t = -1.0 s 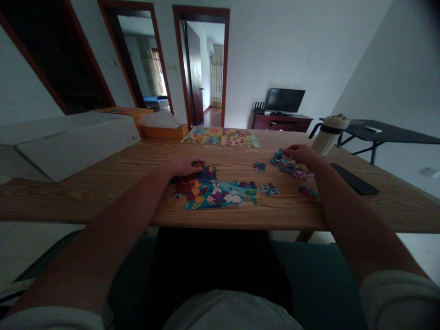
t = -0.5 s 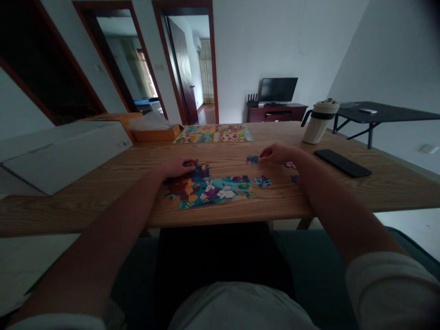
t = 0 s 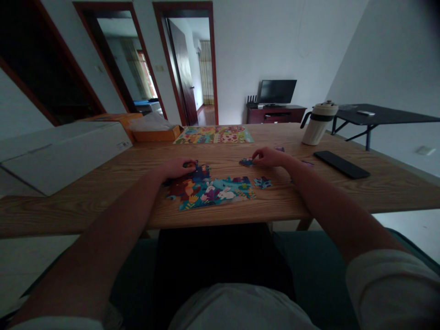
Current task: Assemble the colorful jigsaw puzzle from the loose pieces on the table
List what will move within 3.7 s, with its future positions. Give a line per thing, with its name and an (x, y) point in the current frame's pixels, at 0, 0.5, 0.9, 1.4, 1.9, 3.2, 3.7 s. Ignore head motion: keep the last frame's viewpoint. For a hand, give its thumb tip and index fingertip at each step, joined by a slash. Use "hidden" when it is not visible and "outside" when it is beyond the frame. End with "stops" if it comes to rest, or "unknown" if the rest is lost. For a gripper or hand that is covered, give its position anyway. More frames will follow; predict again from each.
dark purple puzzle piece: hidden hidden hidden hidden (281, 152) (203, 161) (239, 139)
left hand: (196, 169)/(196, 163) (195, 169)/(196, 164) (196, 169)/(196, 164) (196, 169)/(197, 164) (195, 169)/(197, 164) (198, 167)/(200, 162) (204, 176)/(201, 162)
right hand: (251, 164)/(252, 160) (260, 161)/(260, 156) (269, 144)/(268, 145) (276, 151)/(278, 151) (274, 151)/(279, 152) (207, 158)/(202, 159) (236, 137)/(236, 133)

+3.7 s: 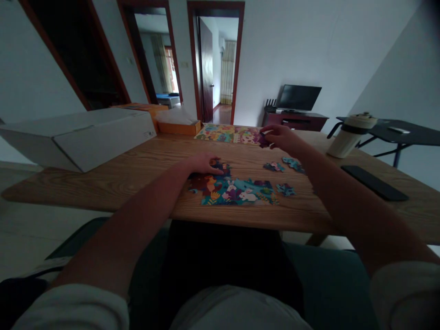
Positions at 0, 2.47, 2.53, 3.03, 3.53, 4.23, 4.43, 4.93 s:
teal floral puzzle piece: (285, 190) (285, 190) (285, 190) (285, 190) (285, 188) (254, 179) (226, 181) (194, 191)
dark purple puzzle piece: (264, 140) (312, 144) (312, 145) (295, 151) (286, 169) hidden hidden hidden
right hand: (261, 138)/(260, 134) (312, 138)/(314, 134) (312, 139)/(313, 135) (294, 150)/(298, 148) (287, 199)/(282, 188) (249, 186)/(249, 177) (222, 191)/(221, 183) (222, 183)/(217, 169)

